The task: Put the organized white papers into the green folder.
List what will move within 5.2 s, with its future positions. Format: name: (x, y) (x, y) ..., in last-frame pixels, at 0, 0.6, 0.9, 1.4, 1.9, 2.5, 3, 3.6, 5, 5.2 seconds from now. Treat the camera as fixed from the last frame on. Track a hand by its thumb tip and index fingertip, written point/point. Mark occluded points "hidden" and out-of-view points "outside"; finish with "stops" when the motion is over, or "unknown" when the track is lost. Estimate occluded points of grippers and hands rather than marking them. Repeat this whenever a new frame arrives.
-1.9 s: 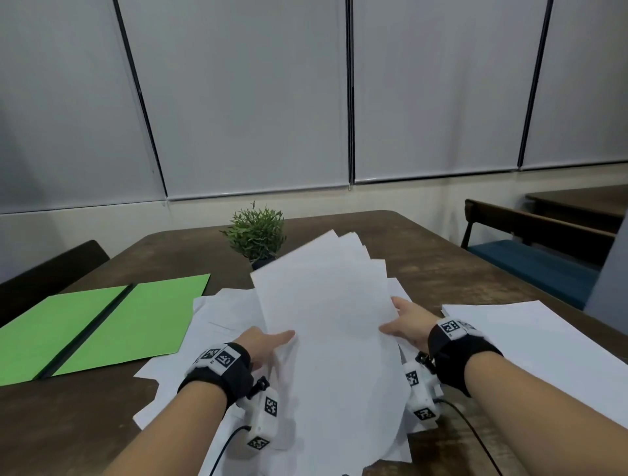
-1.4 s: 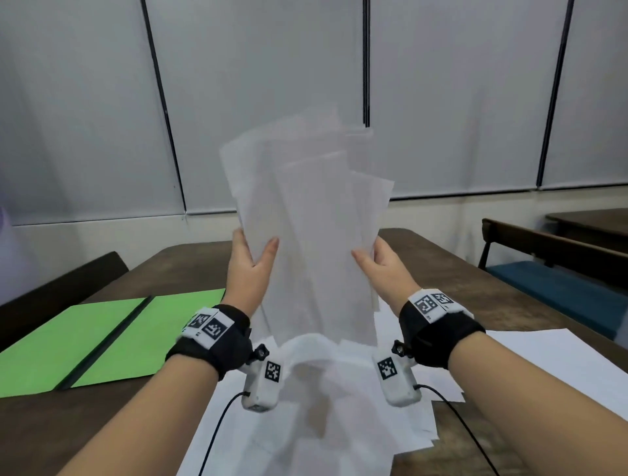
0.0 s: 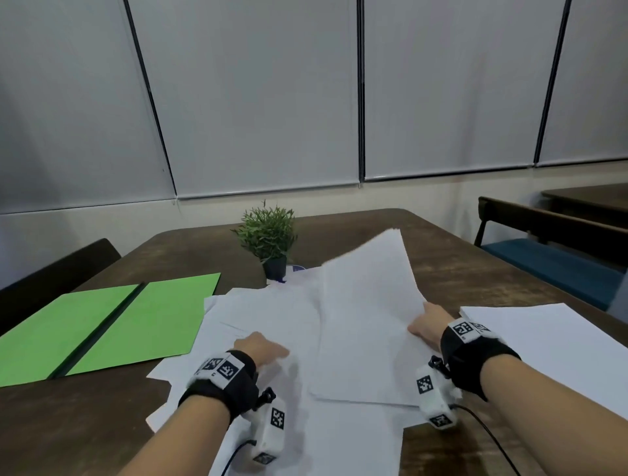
stack of white papers: (368, 324) (372, 349) (372, 348) (372, 346) (372, 346) (376, 356) (372, 358) (371, 360) (370, 358) (373, 354)
white paper sheet: hidden hidden hidden (278, 353) (260, 275) (370, 355) hidden hidden hidden hidden
white paper sheet: hidden hidden hidden hidden hidden hidden (274, 355) (278, 314) hidden hidden
left hand: (291, 351)/(262, 346) (283, 363)/(245, 346) (284, 361)/(257, 355) (267, 341)/(248, 335) (215, 254)/(213, 257) (320, 349)/(316, 343) (305, 360)/(281, 359) (233, 289)/(231, 295) (257, 359)/(242, 347) (242, 315)/(235, 319)
right hand: (411, 324)/(410, 318) (418, 346)/(432, 335) (416, 345)/(431, 334) (416, 341)/(427, 331) (422, 343)/(432, 334) (404, 315)/(419, 331) (416, 339)/(429, 333) (417, 348)/(429, 340) (413, 364)/(416, 352) (410, 349)/(418, 347)

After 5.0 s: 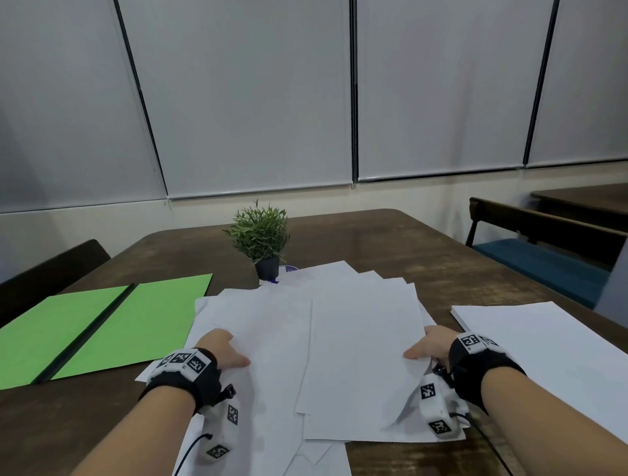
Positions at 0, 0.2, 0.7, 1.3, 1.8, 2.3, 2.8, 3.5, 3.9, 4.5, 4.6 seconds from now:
stack of white papers: (363, 358) (366, 354) (369, 358) (357, 353) (327, 271) (318, 257) (308, 261) (311, 274) stops
white paper sheet: (265, 358) (263, 356) (303, 279) (357, 351) hidden hidden hidden hidden hidden hidden hidden
left hand: (249, 360)/(233, 349) (233, 316)/(226, 320) (255, 266)/(253, 271) (312, 340)/(299, 340) (286, 260)/(268, 245) (277, 234)/(247, 207) (267, 236)/(238, 207) (271, 277)/(265, 272) (269, 261)/(255, 246) (264, 198)/(259, 183) (262, 200)/(241, 174)
right hand: (405, 363)/(408, 352) (402, 349)/(410, 347) (397, 325)/(407, 337) (396, 358)/(396, 340) (374, 286)/(365, 257) (354, 271)/(361, 245) (344, 260)/(344, 245) (344, 295)/(344, 280) (345, 281)/(350, 266) (340, 205)/(353, 160) (344, 204)/(355, 166)

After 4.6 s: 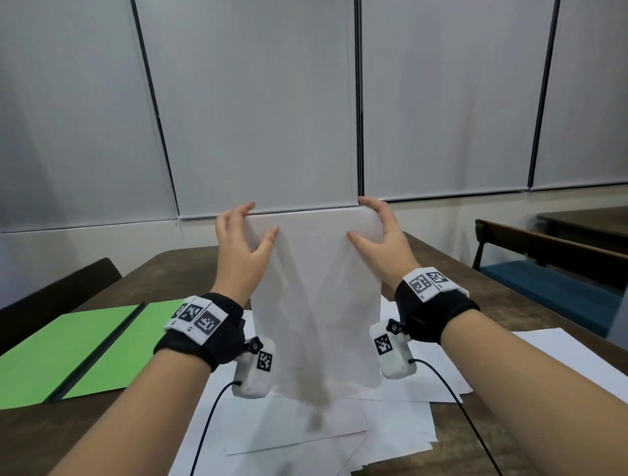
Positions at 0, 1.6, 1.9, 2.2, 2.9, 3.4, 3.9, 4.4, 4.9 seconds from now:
stack of white papers: (315, 299) (451, 303) stops
stack of white papers: hidden hidden hidden hidden (310, 362) (336, 377) (360, 388) (364, 396) (365, 394)
few white paper sheets: hidden hidden hidden hidden hidden hidden hidden (281, 350) (264, 337)
left hand: (272, 227)/(254, 203) (426, 316)/(410, 315) (356, 321)/(347, 325) (299, 378)/(265, 377) (260, 373)/(246, 353) (267, 332)/(254, 309) (274, 356)/(248, 366) (268, 344)/(254, 345) (229, 344)/(230, 347)
right hand: (350, 232)/(360, 196) (487, 309)/(493, 311) (433, 310)/(441, 313) (365, 353)/(384, 356) (349, 359)/(362, 339) (359, 362)/(369, 352) (383, 375)/(399, 367) (383, 379)/(399, 367) (388, 373)/(407, 363)

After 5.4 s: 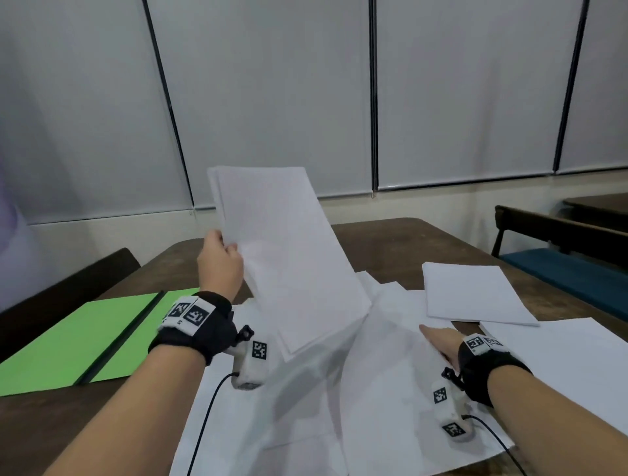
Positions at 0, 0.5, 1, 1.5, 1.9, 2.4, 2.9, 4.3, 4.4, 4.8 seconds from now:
stack of white papers: (397, 383) (380, 367) (371, 358) (363, 350) (363, 355) (368, 360) (321, 259) (359, 359) (368, 371) (370, 374)
few white paper sheets: (286, 255) (380, 367) hidden hidden hidden hidden hidden hidden hidden hidden
white paper sheet: hidden hidden hidden (284, 324) (281, 255) (366, 358) hidden hidden hidden hidden
left hand: (229, 244)/(232, 240) (321, 338)/(321, 339) (293, 368)/(262, 362) (257, 329)/(251, 324) (235, 260)/(229, 260) (315, 356)/(310, 352) (278, 278)/(270, 267) (275, 354)/(244, 356) (283, 369)/(246, 370) (284, 375)/(247, 371)
right hand: (414, 324)/(426, 342) (405, 323)/(413, 352) (406, 348)/(415, 348) (411, 360)/(414, 352) (406, 363)/(407, 356) (405, 364)/(407, 360) (376, 286)/(362, 262) (385, 343)/(393, 331) (402, 355)/(414, 342) (403, 360)/(419, 347)

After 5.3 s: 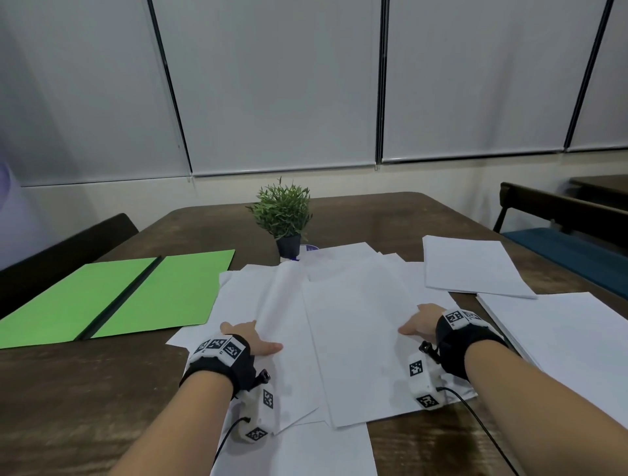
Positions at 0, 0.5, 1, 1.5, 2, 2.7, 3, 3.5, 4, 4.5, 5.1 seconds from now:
stack of white papers: (365, 341) (367, 339) (380, 367) (355, 336) (362, 342) (362, 337) (361, 337) (356, 338) (354, 346) (344, 284) (334, 230)
white paper sheet: (280, 339) (274, 305) (348, 278) (345, 329) hidden hidden hidden hidden hidden hidden hidden
white paper sheet: hidden hidden hidden hidden (267, 325) (273, 236) (263, 176) (350, 336) hidden hidden hidden
left hand: (290, 341)/(259, 331) (257, 291)/(249, 250) (326, 257)/(314, 244) (282, 320)/(251, 319) (271, 332)/(242, 334) (226, 229)/(223, 225) (226, 181)/(218, 178) (304, 341)/(290, 336) (301, 320)/(286, 320) (311, 276)/(299, 307) (298, 222)/(271, 199)
right hand: (398, 325)/(419, 310) (402, 329)/(418, 319) (423, 280)/(416, 308) (405, 332)/(414, 324) (416, 321)/(426, 314) (415, 323)/(413, 324) (415, 319)/(415, 314) (416, 282)/(409, 303) (397, 294)/(406, 316) (395, 279)/(387, 253) (364, 244)/(374, 221)

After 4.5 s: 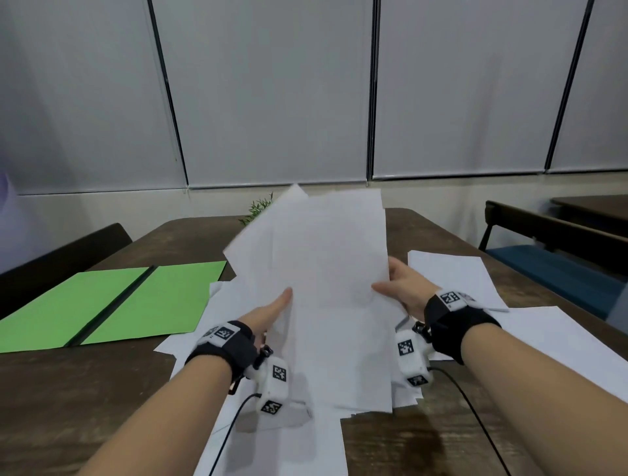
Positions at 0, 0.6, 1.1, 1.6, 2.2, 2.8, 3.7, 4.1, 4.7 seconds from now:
stack of white papers: (326, 294) (317, 243) (311, 259) (310, 259) (357, 337) (356, 343) (358, 342) (356, 345) (364, 351)
white paper sheet: hidden hidden hidden hidden (263, 335) (269, 338) (261, 295) (265, 204) (335, 332)
left hand: (294, 287)/(284, 317) (282, 236)/(258, 214) (263, 259)/(257, 254) (268, 270)/(262, 269) (288, 351)/(248, 356) (281, 350)/(253, 349) (231, 269)/(228, 265) (233, 195)/(228, 185) (291, 318)/(269, 290)
right hand: (373, 290)/(366, 266) (344, 257)/(354, 236) (341, 270)/(342, 245) (337, 279)/(343, 270) (389, 335)/(405, 323) (386, 336)/(409, 325) (395, 333)/(406, 330) (389, 318)/(402, 331) (390, 332)/(397, 338)

